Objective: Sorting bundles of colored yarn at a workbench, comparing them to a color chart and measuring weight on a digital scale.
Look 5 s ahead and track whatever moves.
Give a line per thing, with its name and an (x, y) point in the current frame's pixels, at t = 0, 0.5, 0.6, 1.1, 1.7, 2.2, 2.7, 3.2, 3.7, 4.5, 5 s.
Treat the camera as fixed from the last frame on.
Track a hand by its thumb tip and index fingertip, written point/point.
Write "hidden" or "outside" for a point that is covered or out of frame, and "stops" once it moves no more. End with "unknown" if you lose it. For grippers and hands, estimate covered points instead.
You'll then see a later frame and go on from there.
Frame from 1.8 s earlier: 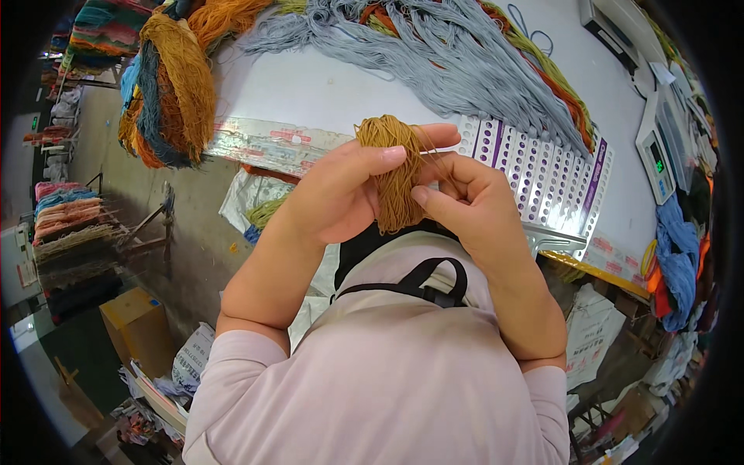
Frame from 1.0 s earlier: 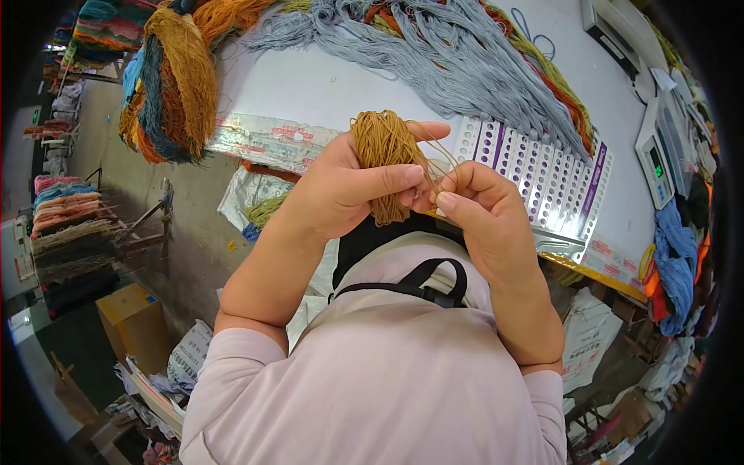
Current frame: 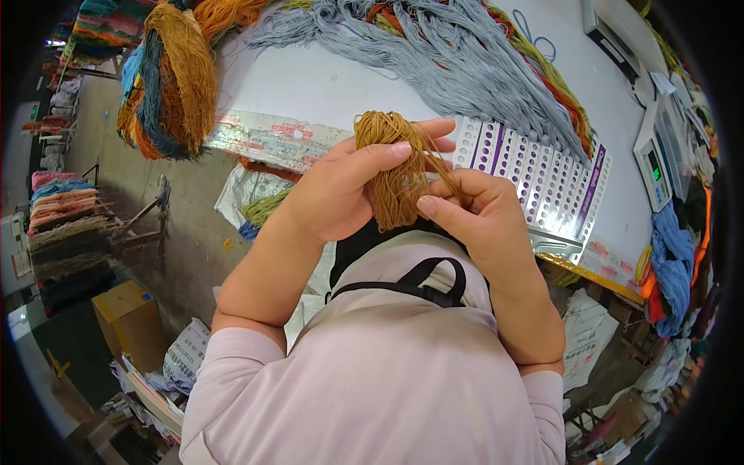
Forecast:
mustard-brown yarn bundle: (392, 163) (389, 159) (390, 156) (318, 138) (232, 94) (443, 99) (440, 96) (386, 112) (401, 104) (433, 142) (425, 137)
left hand: (402, 142)/(439, 126) (420, 171)/(439, 131) (420, 167)/(442, 131) (200, 136)/(216, 131) (300, 89)/(320, 69) (464, 120)/(460, 125) (463, 123)/(453, 130) (397, 64)/(407, 64) (426, 89)/(422, 89) (459, 101)/(493, 121) (460, 122)/(481, 117)
right hand: (424, 203)/(422, 200) (434, 208)/(419, 201) (435, 206)/(422, 200) (626, 186)/(618, 188) (653, 184)/(642, 169) (478, 125)/(477, 128) (479, 136)/(478, 125) (487, 136)/(493, 131) (483, 137)/(489, 122) (461, 154)/(454, 148) (483, 166)/(467, 167)

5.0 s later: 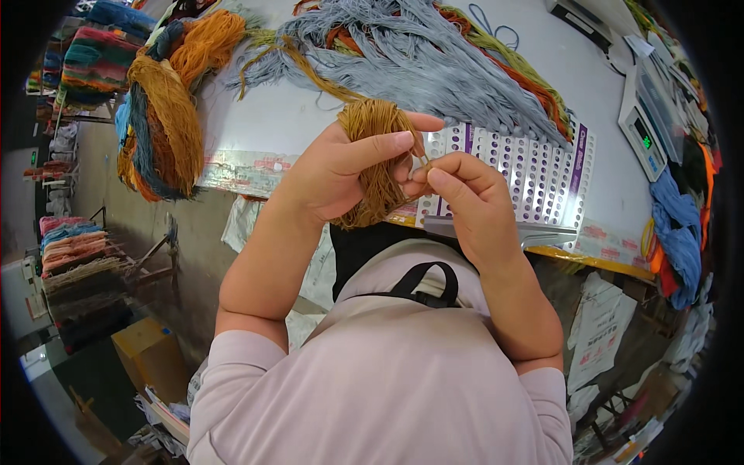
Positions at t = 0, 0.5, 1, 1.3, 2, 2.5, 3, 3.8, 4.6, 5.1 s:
mustard-brown yarn bundle: (374, 157) (381, 158) (372, 142) (362, 139) (353, 141) (352, 141) (354, 141) (348, 138) (306, 161) (236, 156)
left hand: (402, 137)/(429, 126) (397, 122)/(438, 127) (394, 139)/(421, 109) (398, 159)/(404, 91) (390, 164)/(401, 99) (379, 143)/(401, 107) (379, 145)/(398, 106) (380, 159)/(392, 94) (257, 161)/(279, 148) (134, 137)/(135, 123)
right hand: (436, 174)/(421, 178) (419, 169)/(415, 156) (411, 172)/(409, 177) (412, 173)/(405, 182) (408, 176)/(403, 173) (411, 167)/(405, 159) (396, 176)/(394, 175) (399, 176)/(393, 177) (537, 180)/(525, 185) (696, 237)/(694, 217)

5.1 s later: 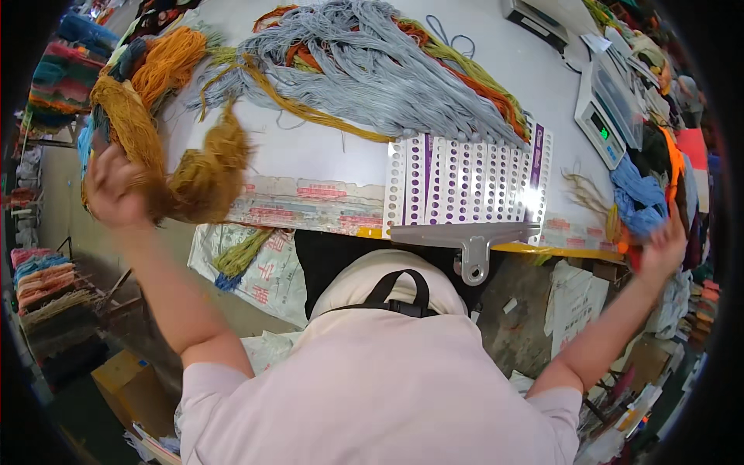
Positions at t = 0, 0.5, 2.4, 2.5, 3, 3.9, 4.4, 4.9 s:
mustard-brown yarn bundle: (203, 177) (310, 137) (230, 131) (257, 97) (376, 163) (369, 146) (370, 139) (363, 141)
left hand: (102, 158)/(103, 144) (409, 143)/(407, 145) (176, 64)/(176, 65) (262, 45)/(272, 41) (377, 128)/(419, 132) (410, 165)/(411, 108) (402, 142)/(417, 110) (393, 175)/(408, 112)
right hand: (664, 220)/(660, 201) (427, 140)/(429, 141) (433, 146)/(430, 136) (437, 147)/(436, 137) (423, 172)/(407, 169) (426, 195)/(398, 192) (407, 197)/(396, 181) (410, 181)/(408, 179)

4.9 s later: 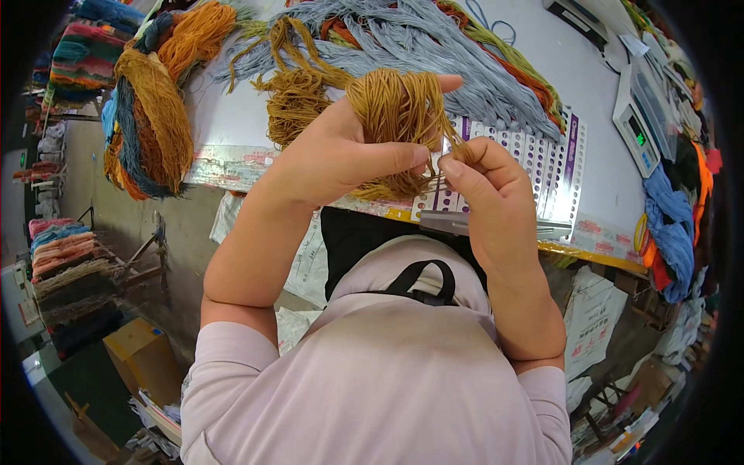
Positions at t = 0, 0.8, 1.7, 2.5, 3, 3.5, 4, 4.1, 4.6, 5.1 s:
mustard-brown yarn bundle: (395, 116) (397, 114) (368, 135) (288, 90) (376, 99) (380, 98) (376, 102) (389, 106) (389, 87) (310, 59)
left hand: (427, 153)/(444, 88) (438, 142)/(443, 82) (342, 148)/(382, 118) (379, 80)/(390, 74) (473, 130)/(453, 135) (470, 127)/(462, 139) (367, 57)/(377, 62) (388, 66)/(398, 70) (397, 79)/(393, 74) (336, 24)/(347, 17)
right hand: (445, 162)/(443, 159) (447, 170)/(448, 167) (554, 183)/(545, 175) (623, 154)/(611, 144) (484, 128)/(481, 127) (482, 136)/(483, 132) (492, 144)/(494, 134) (495, 139)/(496, 131) (493, 143)/(495, 128) (489, 141)/(492, 127)

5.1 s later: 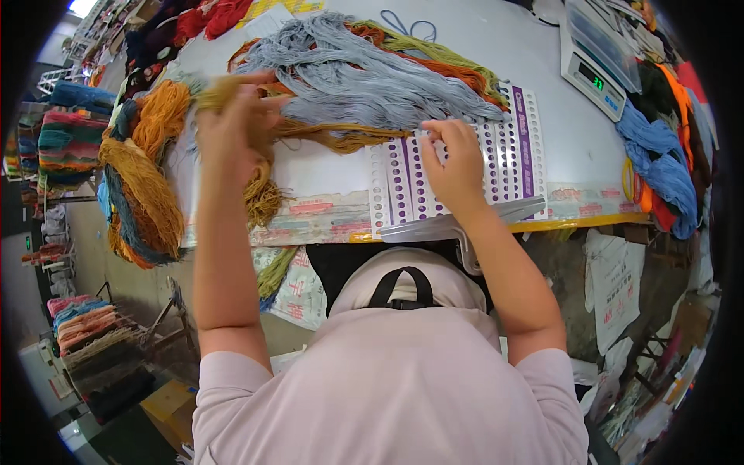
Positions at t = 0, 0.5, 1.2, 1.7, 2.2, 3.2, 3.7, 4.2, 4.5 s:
mustard-brown yarn bundle: (238, 128) (349, 161) (323, 154) (315, 158) (318, 156) (321, 156) (325, 152) (314, 149) (324, 146)
left hand: (249, 91)/(258, 80) (342, 132)/(386, 125) (364, 172)/(364, 110) (351, 175)/(364, 112) (350, 166)/(367, 111) (348, 171)/(367, 121) (358, 163)/(370, 116) (347, 153)/(360, 109) (355, 155)/(364, 111)
right hand: (423, 145)/(422, 130) (401, 163)/(389, 164) (391, 190)/(377, 199) (388, 203)/(376, 208) (389, 205)/(381, 203) (374, 192)/(376, 187) (368, 188)/(366, 181) (371, 201)/(366, 189) (363, 181)/(360, 173)

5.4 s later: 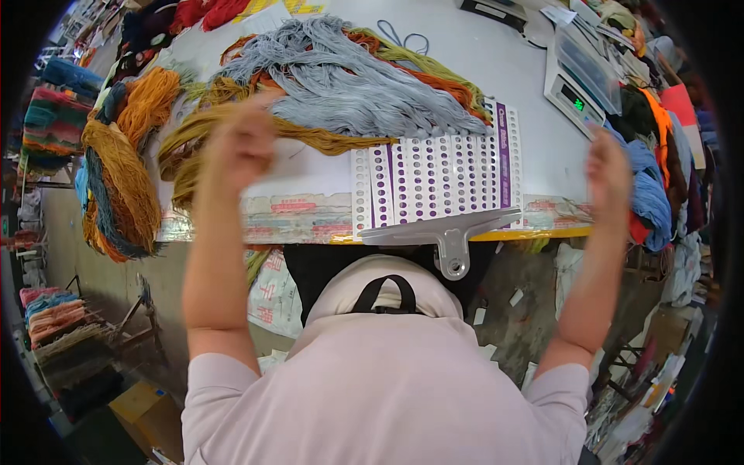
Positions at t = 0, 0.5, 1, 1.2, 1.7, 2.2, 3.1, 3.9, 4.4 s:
mustard-brown yarn bundle: (203, 139) (318, 132) (326, 132) (331, 132) (346, 139) (333, 132) (376, 171) (343, 138) (342, 141)
left hand: (248, 105)/(267, 100) (410, 141)/(405, 153) (418, 141)/(409, 149) (390, 130)/(376, 132) (355, 102)/(362, 99) (328, 104)/(321, 107) (374, 132)/(408, 134) (388, 166)/(375, 92) (379, 164)/(375, 98)
right hand: (607, 139)/(597, 130) (423, 143)/(424, 143) (429, 150)/(425, 141) (433, 151)/(432, 139) (440, 144)/(442, 136) (432, 151)/(433, 142) (410, 165)/(398, 167) (403, 183)/(398, 178) (408, 182)/(400, 182)

